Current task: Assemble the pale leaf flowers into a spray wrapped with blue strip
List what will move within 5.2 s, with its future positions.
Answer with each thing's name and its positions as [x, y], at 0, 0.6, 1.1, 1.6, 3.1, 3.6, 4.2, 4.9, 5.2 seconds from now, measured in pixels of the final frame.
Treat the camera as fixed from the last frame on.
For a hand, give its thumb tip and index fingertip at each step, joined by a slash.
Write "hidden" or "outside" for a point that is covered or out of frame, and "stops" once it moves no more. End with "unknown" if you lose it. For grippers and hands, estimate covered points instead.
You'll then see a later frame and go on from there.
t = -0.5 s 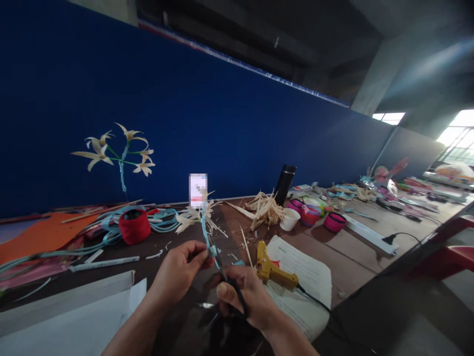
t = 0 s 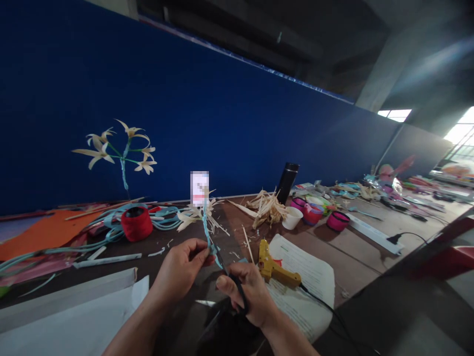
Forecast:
pale leaf flower spray with blue-wrapped stem: [204, 218] [206, 218] [205, 216] [207, 216] [213, 213] stops
black-handled scissors: [229, 278] [227, 278] [226, 276] [227, 273] [232, 272] [233, 273] [234, 270] stops
right hand: [217, 282]/[231, 296] [219, 282]/[220, 296] [217, 281]/[223, 292] [217, 278]/[231, 290] [221, 278]/[226, 284] [222, 280]/[230, 287] [221, 278]/[235, 281] [224, 271]/[225, 282] [222, 269]/[225, 281]

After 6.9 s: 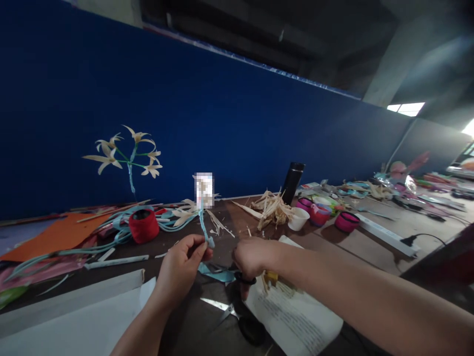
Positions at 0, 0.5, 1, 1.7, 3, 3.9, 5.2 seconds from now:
yellow hot glue gun: [273, 278] [273, 278] [273, 278] [273, 278] [273, 278] [273, 278] [281, 258]
right hand: [253, 295]/[247, 274] [230, 258]/[230, 255] [211, 240]/[211, 241] [218, 242]/[215, 246] [216, 241]/[214, 244] [276, 243]/[267, 241] [278, 281]/[275, 262]

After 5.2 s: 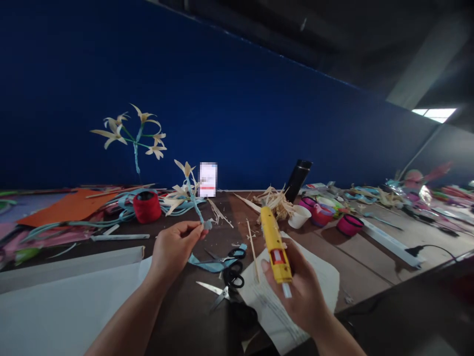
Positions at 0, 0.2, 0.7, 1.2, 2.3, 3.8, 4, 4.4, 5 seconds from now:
yellow hot glue gun: [276, 247] [241, 259] [232, 261] [229, 259] [230, 257] stops
right hand: [271, 271]/[269, 252] [241, 280]/[238, 265] [227, 280]/[229, 272] [222, 276]/[227, 278] [221, 273]/[229, 279] [222, 272]/[232, 278] [223, 275]/[232, 281] [224, 275]/[234, 281] [223, 275]/[228, 278]

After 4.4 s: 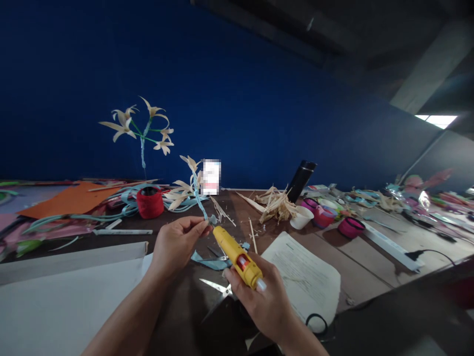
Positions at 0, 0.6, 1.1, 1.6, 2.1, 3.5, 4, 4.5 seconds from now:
right hand: [230, 273]/[241, 279] [230, 273]/[235, 276] [232, 269]/[236, 274] [235, 270]/[237, 269] [235, 271]/[239, 276] [239, 274]/[242, 271] [236, 274]/[243, 281] [234, 273]/[244, 280]

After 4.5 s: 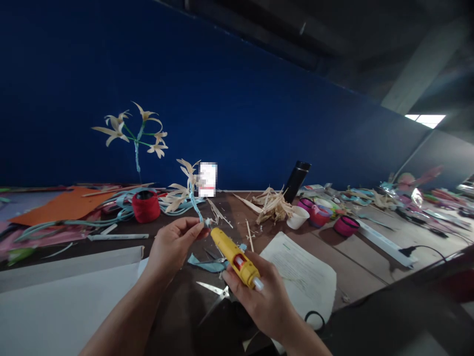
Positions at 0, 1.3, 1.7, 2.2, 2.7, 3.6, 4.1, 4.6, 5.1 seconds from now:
pale leaf flower spray with blue-wrapped stem: [192, 198] [197, 200] [196, 200] [194, 199] [187, 201] [181, 206] [211, 204] [193, 205] [202, 207]
yellow hot glue gun: [236, 257] hidden [288, 268] stops
left hand: [205, 224]/[204, 223] [210, 227]/[209, 223] [209, 226]/[209, 228] [209, 227]/[208, 230] [212, 231]/[207, 238] [213, 232]/[207, 235] [217, 234]/[211, 247] [218, 239]/[212, 244] [218, 247]/[214, 250]
right hand: [230, 274]/[240, 281] [259, 245]/[252, 237] [212, 237]/[207, 232] [207, 234]/[206, 242] [209, 240]/[207, 248] [209, 241]/[206, 248] [212, 247]/[212, 253] [224, 232]/[221, 221] [209, 232]/[211, 235]

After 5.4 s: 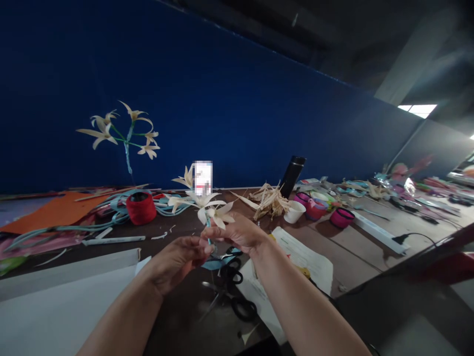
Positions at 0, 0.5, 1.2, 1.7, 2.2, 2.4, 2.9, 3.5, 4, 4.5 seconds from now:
pale leaf flower spray with blue-wrapped stem: [201, 206] [199, 207] [209, 207] [216, 206] [218, 205] [220, 203] [218, 204] [219, 205] [225, 204] [221, 203]
left hand: [213, 248]/[207, 253] [215, 250]/[210, 250] [216, 249]/[215, 249] [217, 252]/[216, 249] [216, 247]/[217, 245] [214, 245]/[218, 244] [212, 236]/[218, 242] [216, 243]/[211, 248] [216, 243]/[215, 244] [202, 230]/[204, 224]
right hand: [206, 233]/[214, 235] [207, 235]/[211, 238] [209, 233]/[210, 234] [213, 233]/[217, 237] [215, 229]/[214, 232] [217, 226]/[214, 231] [215, 226]/[212, 227] [214, 227]/[210, 228] [217, 225]/[211, 226] [216, 222]/[214, 227]

